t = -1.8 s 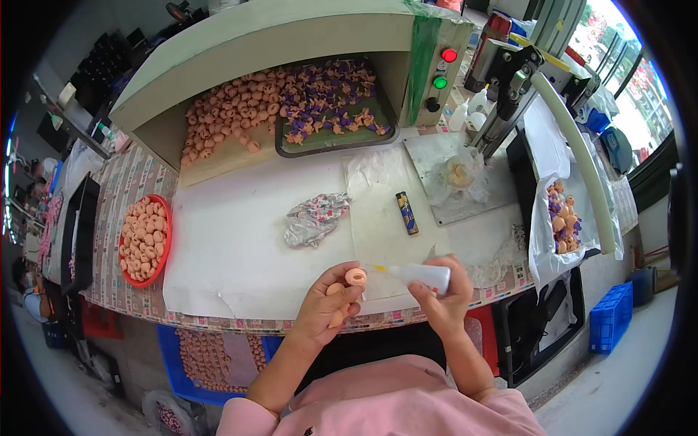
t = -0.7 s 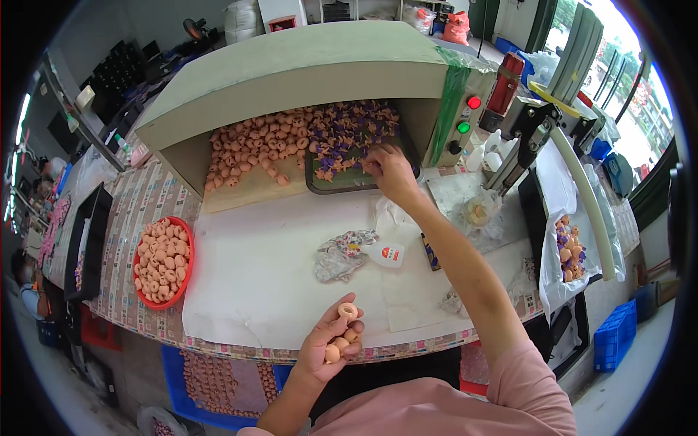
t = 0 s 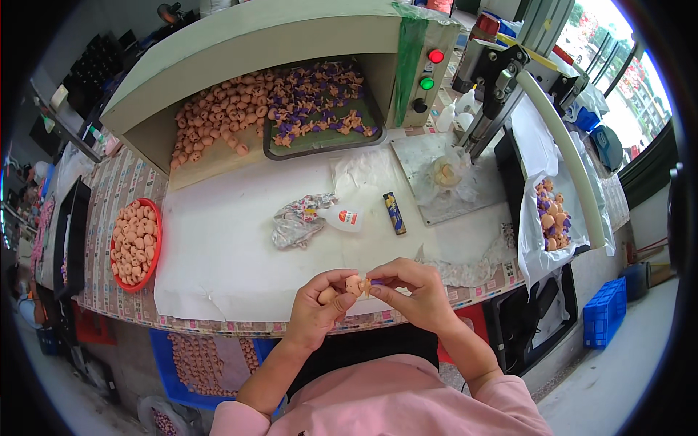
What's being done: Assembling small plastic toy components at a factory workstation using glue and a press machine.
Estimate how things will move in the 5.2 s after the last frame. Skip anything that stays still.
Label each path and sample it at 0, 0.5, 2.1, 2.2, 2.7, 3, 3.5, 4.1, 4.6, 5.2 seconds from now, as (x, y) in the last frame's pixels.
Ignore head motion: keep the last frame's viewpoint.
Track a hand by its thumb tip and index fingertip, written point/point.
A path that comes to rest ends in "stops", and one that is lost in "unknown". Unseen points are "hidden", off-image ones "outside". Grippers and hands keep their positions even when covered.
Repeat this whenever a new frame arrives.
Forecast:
white glue bottle with yellow nozzle: (344, 218) (344, 218) (344, 218) (344, 218) (344, 218) (344, 218) (344, 218) (344, 218) (344, 218) (359, 244)
long cream press lever: (571, 150) (571, 150) (571, 150) (571, 150) (571, 150) (571, 150) (571, 150) (609, 161) (570, 149) (570, 149)
handful of peach doll heads: (328, 296) (344, 293) (349, 312) (354, 312) hidden hidden hidden (406, 214) (302, 284) (263, 285)
peach doll head: (354, 284) (372, 287) (368, 273) (375, 272) (450, 192) (481, 181) (487, 184) hidden hidden hidden
purple and peach doll body: (368, 287) (387, 287) (361, 258) (368, 256) (447, 180) (475, 174) (483, 178) hidden hidden hidden
left hand: (353, 296)/(353, 274) (375, 296)/(373, 274) (358, 276)/(371, 266) (366, 272)/(378, 262) (457, 197)/(451, 194) (484, 182)/(476, 174) (481, 192)/(483, 176) (411, 187)/(416, 180) (300, 263)/(315, 246) (262, 267)/(272, 247)
right hand: (377, 291)/(370, 272) (392, 291)/(390, 275) (481, 186)/(484, 173) (475, 186)/(479, 173) (586, 210)/(592, 199) (550, 227)/(553, 215) (584, 142)/(593, 125) (642, 183)/(636, 150) (369, 231)/(364, 210) (317, 239)/(324, 215)

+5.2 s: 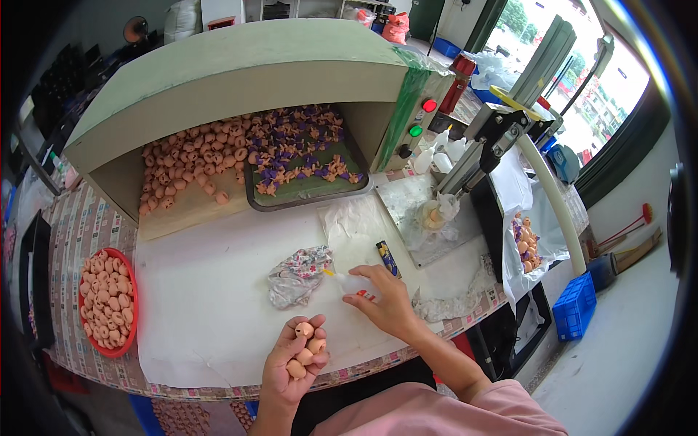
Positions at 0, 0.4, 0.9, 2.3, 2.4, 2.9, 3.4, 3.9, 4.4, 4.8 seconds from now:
white glue bottle with yellow nozzle: (359, 288) (396, 316) (417, 324) (391, 316) (393, 316) (396, 323) (402, 324) (402, 326) (411, 327) (408, 333)
handful of peach doll heads: (305, 355) (337, 349) (363, 350) (327, 326) (328, 327) (334, 341) (344, 349) (348, 350) stops
peach doll head: (304, 330) (342, 320) (367, 322) (331, 301) (333, 302) (338, 313) (347, 317) (354, 319) (357, 320) (361, 321)
left hand: (301, 338)/(304, 314) (338, 330)/(336, 306) (360, 329)/(359, 307) (322, 309)/(323, 290) (323, 311)/(324, 290) (331, 321)/(333, 302) (340, 326)/(343, 308) (346, 327)/(349, 309) (353, 330)/(351, 311) (359, 332)/(354, 312)
right hand: (348, 299)/(354, 275) (392, 330)/(405, 301) (423, 333)/(435, 312) (381, 306)/(389, 284) (384, 308)/(392, 285) (387, 323)/(398, 302) (386, 335)/(403, 313) (390, 335)/(406, 315) (403, 335)/(419, 316) (404, 338)/(419, 320)

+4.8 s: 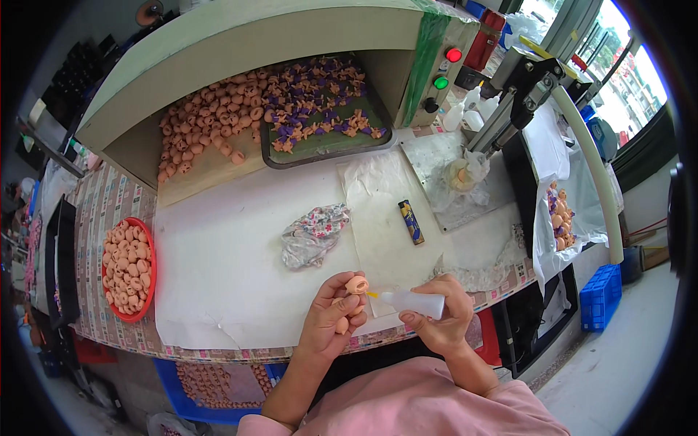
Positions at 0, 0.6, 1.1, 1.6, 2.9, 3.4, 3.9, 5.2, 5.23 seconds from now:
white glue bottle with yellow nozzle: (418, 304) (424, 299) (378, 248) (363, 228) stops
long cream press lever: (597, 166) (597, 166) (597, 166) (597, 166) (597, 166) (597, 166) (632, 140) (535, 26) (535, 26)
handful of peach doll heads: (344, 320) (344, 320) (337, 320) (326, 322) (366, 327) (392, 331) (402, 351) (463, 201) (463, 195)
peach doll head: (357, 286) (358, 285) (343, 287) (333, 290) (396, 318) (427, 325) (433, 320) (493, 199) (493, 192)
purple and peach doll body: hidden hidden hidden (339, 122) (416, 316) (441, 321) (431, 307) (481, 186) (482, 180)
left hand: (353, 299)/(350, 275) (355, 299)/(351, 275) (333, 297)/(341, 273) (324, 302)/(334, 276) (385, 319)/(390, 306) (417, 325)/(415, 318) (418, 318)/(426, 305) (491, 201)/(482, 198) (491, 196)/(482, 191)
right hand: (400, 312)/(419, 292) (407, 307)/(427, 288) (368, 257)/(381, 235) (346, 127)/(344, 122) (420, 321)/(409, 306) (443, 321)/(434, 312) (622, 160)/(629, 142) (596, 232)/(606, 217) (593, 235)/(602, 219)

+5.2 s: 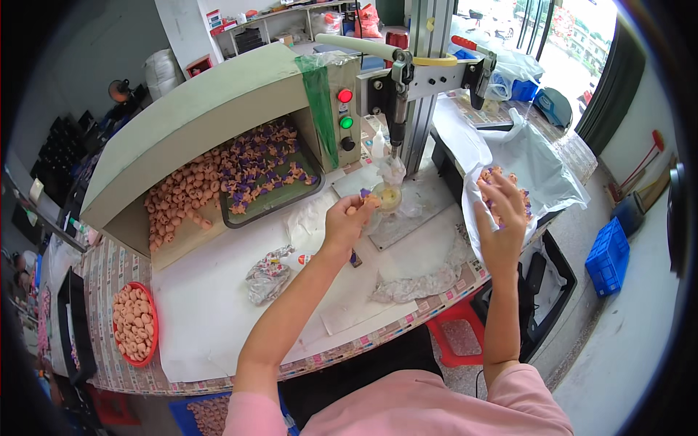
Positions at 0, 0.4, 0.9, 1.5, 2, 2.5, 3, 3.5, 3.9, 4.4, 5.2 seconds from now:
white glue bottle with yellow nozzle: (303, 261) (303, 261) (303, 261) (303, 261) (331, 272) (359, 311) (356, 312) (364, 316) (360, 319) (363, 315) (300, 270)
long cream press lever: (356, 45) (356, 45) (499, 44) (475, 137) stops
handful of peach doll heads: (351, 211) (339, 242) (321, 285) (298, 340) (273, 355) (284, 351) (284, 350) (287, 349) (290, 348) (288, 349) (257, 355)
peach doll head: (372, 202) (394, 194) (394, 198) hidden hidden hidden hidden hidden hidden hidden hidden
peach doll head: hidden hidden hidden (300, 309) (272, 324) (288, 319) (289, 318) (291, 318) (293, 318) (293, 318) (254, 333)
purple and peach doll body: (365, 194) (388, 191) hidden hidden hidden hidden hidden hidden hidden hidden hidden
left hand: (376, 205)/(372, 203) (392, 202)/(389, 190) (377, 229)/(369, 222) (294, 314)/(297, 296) (271, 332)/(270, 313) (284, 326)/(288, 308) (284, 322)/(287, 306) (292, 329)/(285, 309) (295, 328)/(288, 309) (294, 329)/(287, 310) (244, 337)/(258, 324)
right hand: (487, 203)/(492, 183) (435, 195)/(432, 176) (484, 9)/outside (315, 272)/(309, 251) (302, 294)/(307, 272) (316, 332)/(330, 310) (314, 327)/(328, 307) (322, 330)/(337, 310) (324, 332)/(335, 313) (327, 325)/(340, 309) (264, 254)/(262, 242)

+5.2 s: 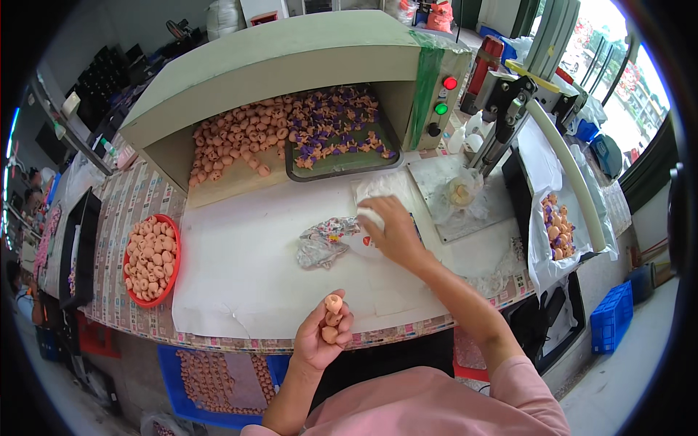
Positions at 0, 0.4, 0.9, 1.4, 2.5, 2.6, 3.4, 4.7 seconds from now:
long cream press lever: (573, 169) (573, 169) (573, 169) (573, 169) (573, 169) (573, 169) (573, 169) (555, 105)
handful of peach doll heads: (330, 328) (327, 339) (340, 338) (349, 342) (383, 340) (383, 340) (400, 337) (416, 342)
peach doll head: (334, 303) (331, 314) (351, 314) (360, 317) (403, 316) (404, 317) (422, 317) (441, 316)
purple and peach doll body: hidden hidden hidden (374, 146) (418, 312) (418, 312) (432, 316) (435, 302)
left hand: (321, 305)/(340, 294) (321, 312)/(341, 301) (336, 313)/(353, 299) (343, 318)/(361, 302) (392, 318)/(401, 303) (393, 319)/(402, 304) (413, 319)/(419, 308) (419, 317)/(427, 306)
right hand: (365, 220)/(366, 206) (389, 154)/(387, 148) (393, 166)/(390, 160) (373, 153)/(367, 146) (422, 313)/(416, 300) (423, 314)/(416, 301) (433, 314)/(430, 304) (595, 94)/(593, 74)

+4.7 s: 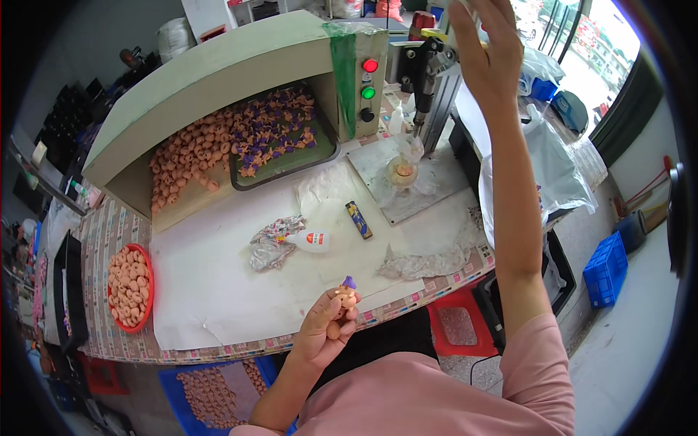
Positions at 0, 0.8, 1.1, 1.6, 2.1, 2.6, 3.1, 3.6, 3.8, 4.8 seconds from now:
white glue bottle with yellow nozzle: (311, 241) (311, 241) (311, 241) (311, 241) (311, 241) (311, 241) (309, 237) (364, 265) (373, 282) (373, 290)
long cream press lever: (454, 49) (401, 18) (401, 18) (401, 18) (401, 13) (501, 125) (500, 115) stops
handful of peach doll heads: (335, 327) (322, 315) hidden hidden hidden (386, 200) (287, 316) (284, 295) (292, 292) (294, 288)
peach doll head: (404, 171) (472, 173) hidden hidden hidden hidden hidden hidden hidden hidden
peach doll head: (347, 298) (341, 278) (372, 232) (427, 166) (432, 168) (419, 169) hidden hidden hidden hidden
purple and peach doll body: (349, 283) (319, 272) (353, 220) (416, 163) (420, 165) hidden hidden hidden hidden hidden
left hand: (331, 300)/(343, 289) (326, 288)/(328, 268) (361, 233)/(363, 226) (427, 168)/(418, 164) (428, 175)/(421, 167) (396, 198)/(394, 192) (278, 301)/(294, 292) (280, 288)/(285, 273) (288, 287)/(292, 272) (294, 290)/(291, 274)
right hand: (458, 3)/outside (458, 183)/(462, 168) (546, 190)/(555, 173) (493, 226)/(491, 216) (439, 12)/outside (546, 166)/(545, 133) (309, 240)/(310, 218) (322, 278)/(331, 256) (329, 289)/(340, 266) (332, 291)/(342, 271)

